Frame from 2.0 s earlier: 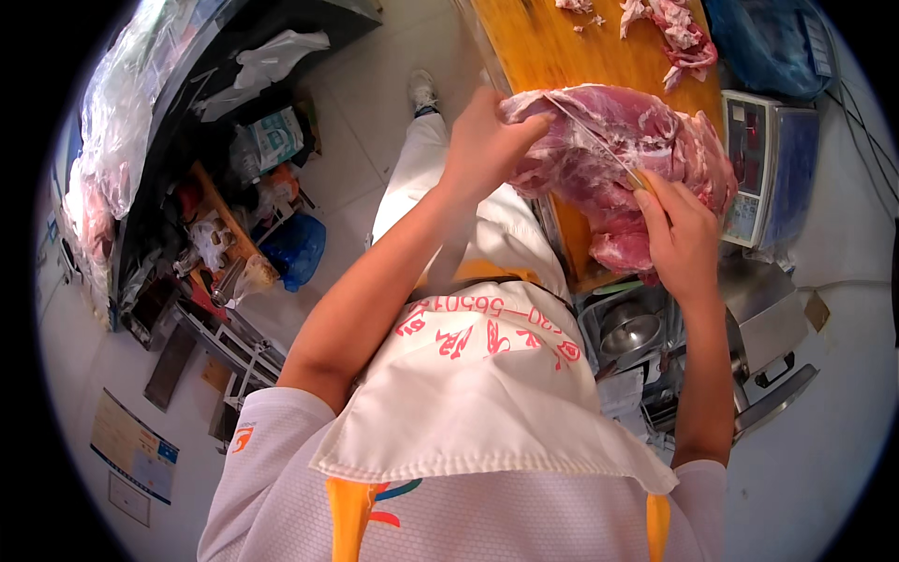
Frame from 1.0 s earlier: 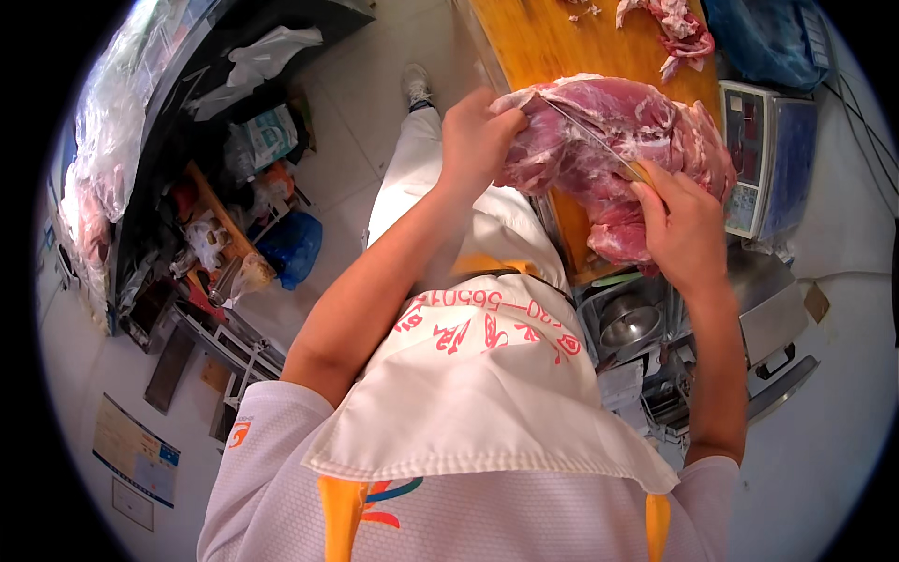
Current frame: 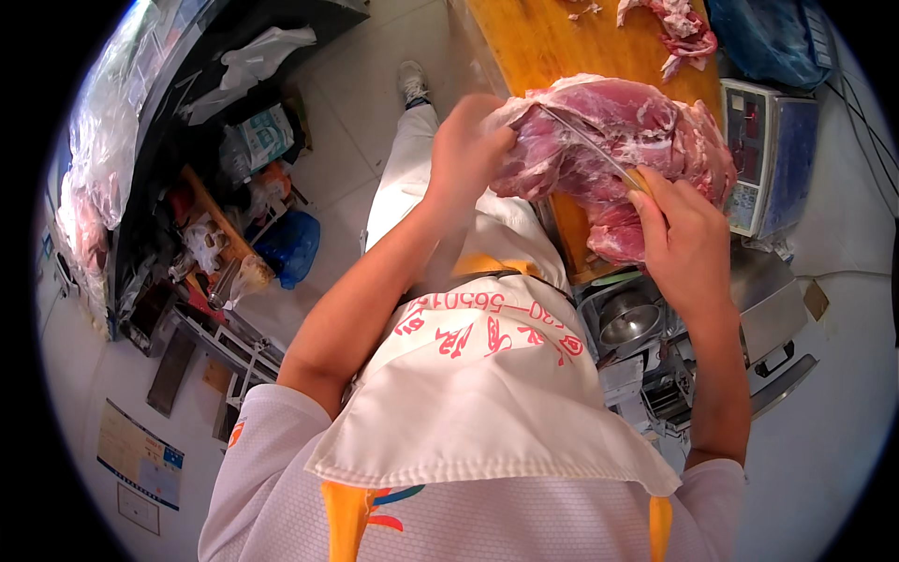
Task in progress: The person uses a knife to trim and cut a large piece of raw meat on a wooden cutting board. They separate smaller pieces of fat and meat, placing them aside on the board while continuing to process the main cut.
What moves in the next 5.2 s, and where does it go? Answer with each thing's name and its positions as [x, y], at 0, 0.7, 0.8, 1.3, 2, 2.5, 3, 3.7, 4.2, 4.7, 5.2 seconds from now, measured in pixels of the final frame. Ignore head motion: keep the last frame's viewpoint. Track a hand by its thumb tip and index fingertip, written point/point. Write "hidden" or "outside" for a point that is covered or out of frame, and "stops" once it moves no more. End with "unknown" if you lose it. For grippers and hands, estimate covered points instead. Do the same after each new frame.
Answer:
wooden-handled knife: [608, 159] [618, 152] [627, 152] [636, 145] [609, 164] [581, 159] [560, 198] [596, 163] [583, 175] [555, 198] [533, 230]
large cut of raw meat: [627, 155] [627, 157] [630, 158] [629, 158] [644, 154] [645, 176] [636, 172] [639, 151] [634, 166] [632, 180] [635, 188]
smaller chunk of raw meat: hidden hidden hidden [526, 148] [514, 132] [520, 132] [500, 119] [502, 126] [496, 123] [486, 129] [480, 119]
left hand: [508, 133]/[508, 118] [506, 138]/[522, 122] [504, 142]/[521, 123] [493, 118]/[500, 103] [521, 119]/[512, 100] [535, 121]/[530, 91] [490, 114]/[498, 91] [503, 124]/[510, 95] [485, 119]/[503, 85] [471, 140]/[489, 99] [447, 125]/[483, 87]
right hand: [644, 198]/[643, 172] [647, 180]/[653, 171] [657, 177]/[665, 174] [669, 160]/[673, 165] [615, 198]/[631, 198] [570, 188]/[587, 197] [546, 237]/[560, 247] [607, 197]/[618, 193] [588, 217]/[605, 218] [542, 233]/[559, 241] [510, 254]/[522, 262]

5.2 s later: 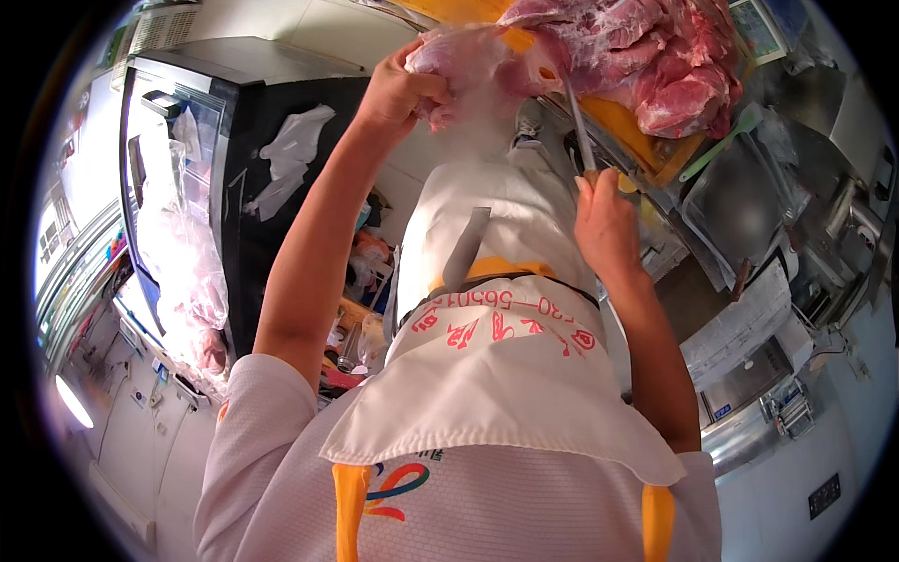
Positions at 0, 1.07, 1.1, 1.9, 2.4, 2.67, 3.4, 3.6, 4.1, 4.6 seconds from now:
wooden-handled knife: [584, 146] [569, 170] [571, 170] [513, 121] [424, 51] [368, 31] [379, 14] outside outside [84, 225]
large cut of raw meat: [641, 53] [630, 34] stops
smaller chunk of raw meat: [471, 73] [429, 64] [429, 65] [397, 90] [363, 118] [347, 100] [327, 103] [327, 115] [300, 130] [189, 194]
left hand: [446, 91]/[457, 50] [397, 63]/[418, 41] [395, 66]/[416, 45] [360, 91]/[387, 50] [282, 181]/[288, 107] [275, 176]/[257, 113] [192, 180]/[220, 91] [194, 186]/[214, 100] [188, 202]/[195, 124] [148, 233]/[138, 190]
right hand: [576, 179]/[594, 184] [568, 203]/[581, 208] [566, 199]/[581, 203] [514, 129]/[533, 131] [422, 127]/[413, 91] [348, 147]/[343, 86] [364, 77]/[386, 61] [322, 59]/[355, 39] [206, 92]/[222, 53] [121, 256]/[108, 246]

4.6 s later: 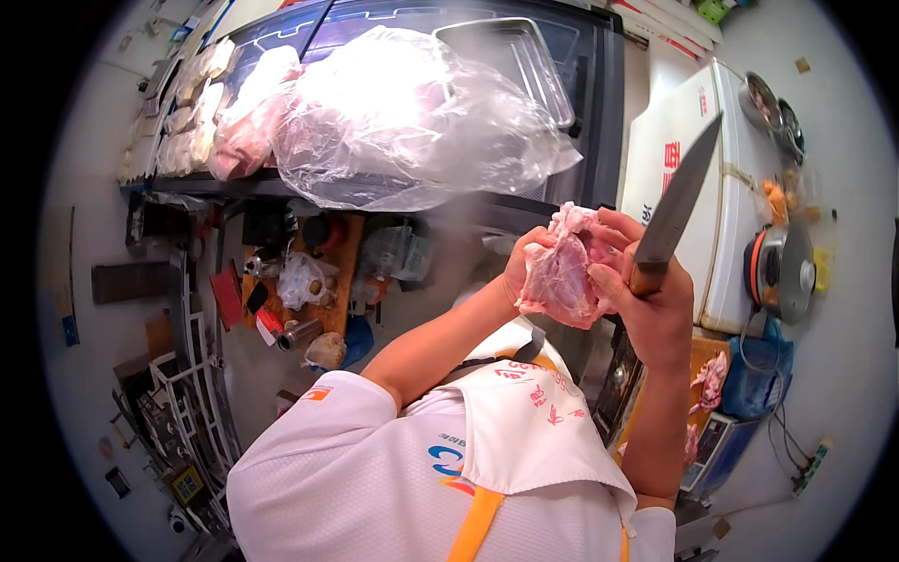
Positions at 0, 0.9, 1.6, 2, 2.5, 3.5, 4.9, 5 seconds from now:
wooden-handled knife: [667, 225] [662, 273] [647, 404] [634, 466] [627, 480] [615, 480] [614, 446] [626, 436]
large cut of raw meat: [690, 444] [690, 444] [690, 444] [690, 444] [690, 444] [665, 457] [662, 464] [662, 467]
smaller chunk of raw meat: [567, 270] [359, 123] [359, 123] [359, 123] hidden hidden hidden hidden
left hand: [556, 234]/[608, 229] [325, 85]/[334, 100] [599, 303]/[611, 298] [662, 378]/[682, 357] [688, 375]/[691, 377] [658, 405]/[670, 403] [662, 416]/[667, 420] [662, 420]/[667, 426]
right hand: [601, 270]/[615, 240] [615, 281]/[631, 289] [616, 397]/[617, 397] [614, 452]/[612, 453] [620, 464]/[614, 464] [610, 461]/[602, 465] [608, 438]/[598, 442] [619, 432]/[608, 434]

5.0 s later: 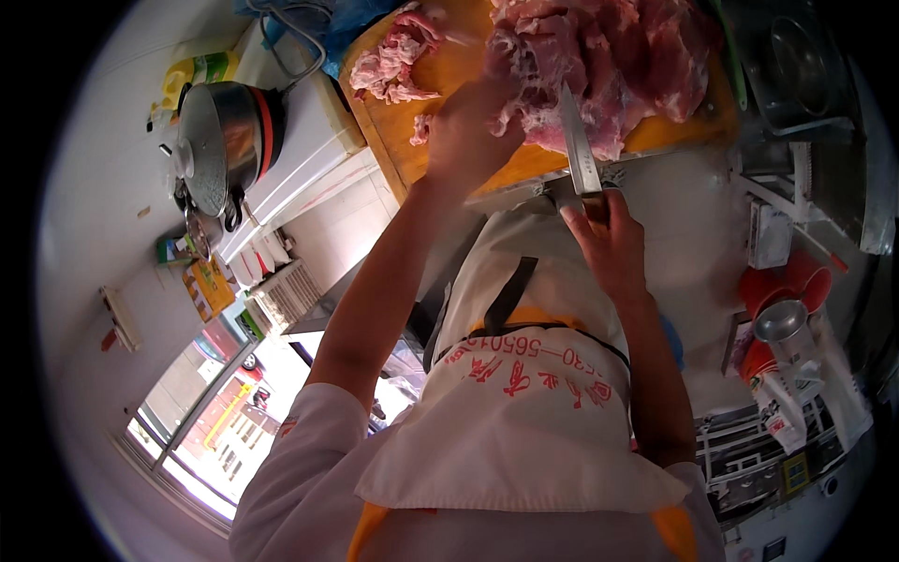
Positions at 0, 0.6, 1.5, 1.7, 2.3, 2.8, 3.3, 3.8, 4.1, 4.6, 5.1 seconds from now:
wooden-handled knife: [583, 162] [546, 146] [534, 151] [546, 175] [566, 146] [555, 140] [552, 162] [559, 176] [547, 175] [583, 201] [592, 197]
large cut of raw meat: [601, 67] [595, 83] [592, 90] [590, 91] [591, 87] [589, 85] [585, 91] [582, 93] [581, 80] stops
left hand: [515, 113]/[518, 96] [511, 110]/[513, 97] [496, 117]/[498, 102] [490, 124]/[493, 112] [506, 116]/[495, 108] [504, 121]/[504, 114] [496, 131]/[498, 123] [488, 154]/[488, 145] [471, 184]/[468, 173] [404, 125]/[398, 121] [406, 152]/[414, 134]
right hand: [572, 210]/[590, 211] [551, 183]/[550, 191] [546, 191]/[551, 192] [564, 204]/[570, 206] [581, 177]/[586, 185] [575, 168]/[581, 173] [576, 183]/[587, 189] [587, 198]/[598, 202] [577, 199]/[588, 205] [601, 231]/[604, 233] [604, 228]/[603, 232]

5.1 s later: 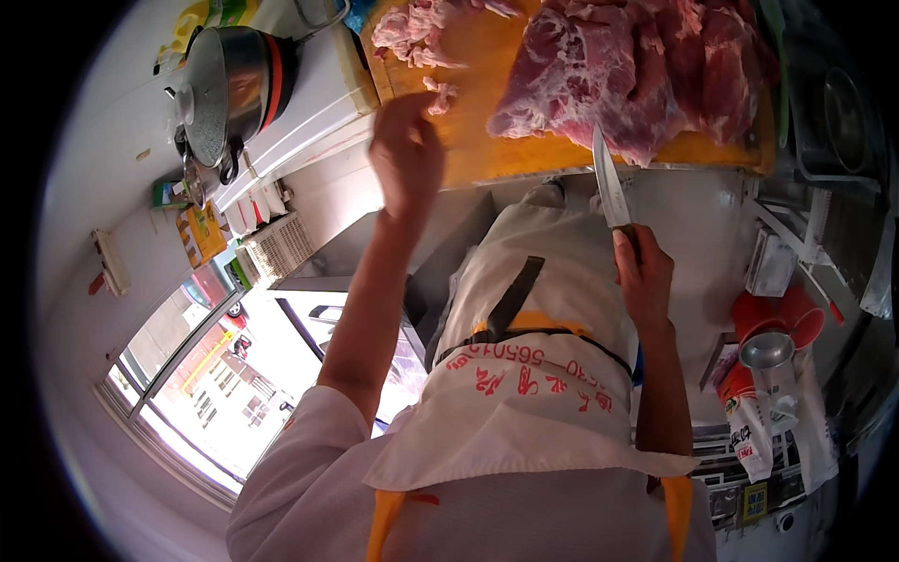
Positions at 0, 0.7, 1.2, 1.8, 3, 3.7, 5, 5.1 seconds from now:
wooden-handled knife: [612, 200] [606, 197] [600, 198] [591, 194] [552, 176] [585, 200] [561, 269] [550, 296]
large cut of raw meat: [636, 76] [633, 95] [629, 114] [629, 117] [625, 111] [627, 84] stops
small whitish fat trimming: hidden hidden hidden hidden [496, 113] [472, 171] [499, 416] [537, 420]
left hand: [425, 121]/[436, 103] [518, 129]/[520, 120] [533, 125]/[532, 114] [523, 125]/[516, 108] [486, 136]/[484, 127] [460, 180]/[465, 144] [520, 423]/[483, 411] [551, 421]/[526, 415]
right hand: [620, 234]/[617, 238] [611, 235]/[606, 242] [603, 236]/[600, 246] [595, 231]/[594, 236] [566, 210]/[576, 216] [593, 237]/[594, 244] [588, 275]/[603, 280] [575, 300]/[592, 302]

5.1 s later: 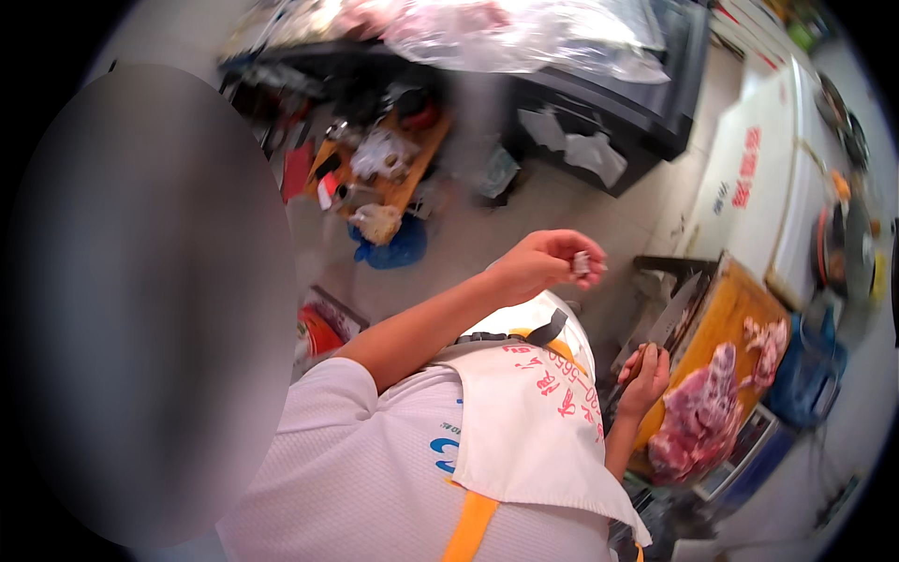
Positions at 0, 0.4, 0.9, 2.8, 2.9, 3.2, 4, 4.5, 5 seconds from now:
wooden-handled knife: [663, 329] [581, 260] [509, 227] [660, 431] [662, 432] [681, 445] [688, 444] [677, 450] [672, 448]
large cut of raw meat: [698, 419] [698, 419] [698, 419] [709, 424] [710, 426] [714, 423] [712, 422] [708, 432] [715, 438]
small whitish fat trimming: [582, 264] [374, 279] hidden hidden hidden hidden hidden hidden hidden
left hand: [573, 277]/[595, 259] [372, 274]/[374, 266] [346, 259]/[347, 259] [706, 368]/[714, 366] [705, 372]/[715, 370] [684, 387]/[694, 394] [716, 322]/[718, 323] [721, 390]/[734, 385] [725, 394]/[732, 398]
right hand: [654, 346]/[641, 350] [579, 278]/[569, 289] [503, 250]/[498, 261] [651, 435]/[640, 425] [652, 436]/[642, 425] [674, 441]/[665, 434] [682, 440]/[671, 438] [668, 446]/[660, 443] [663, 442]/[656, 439]

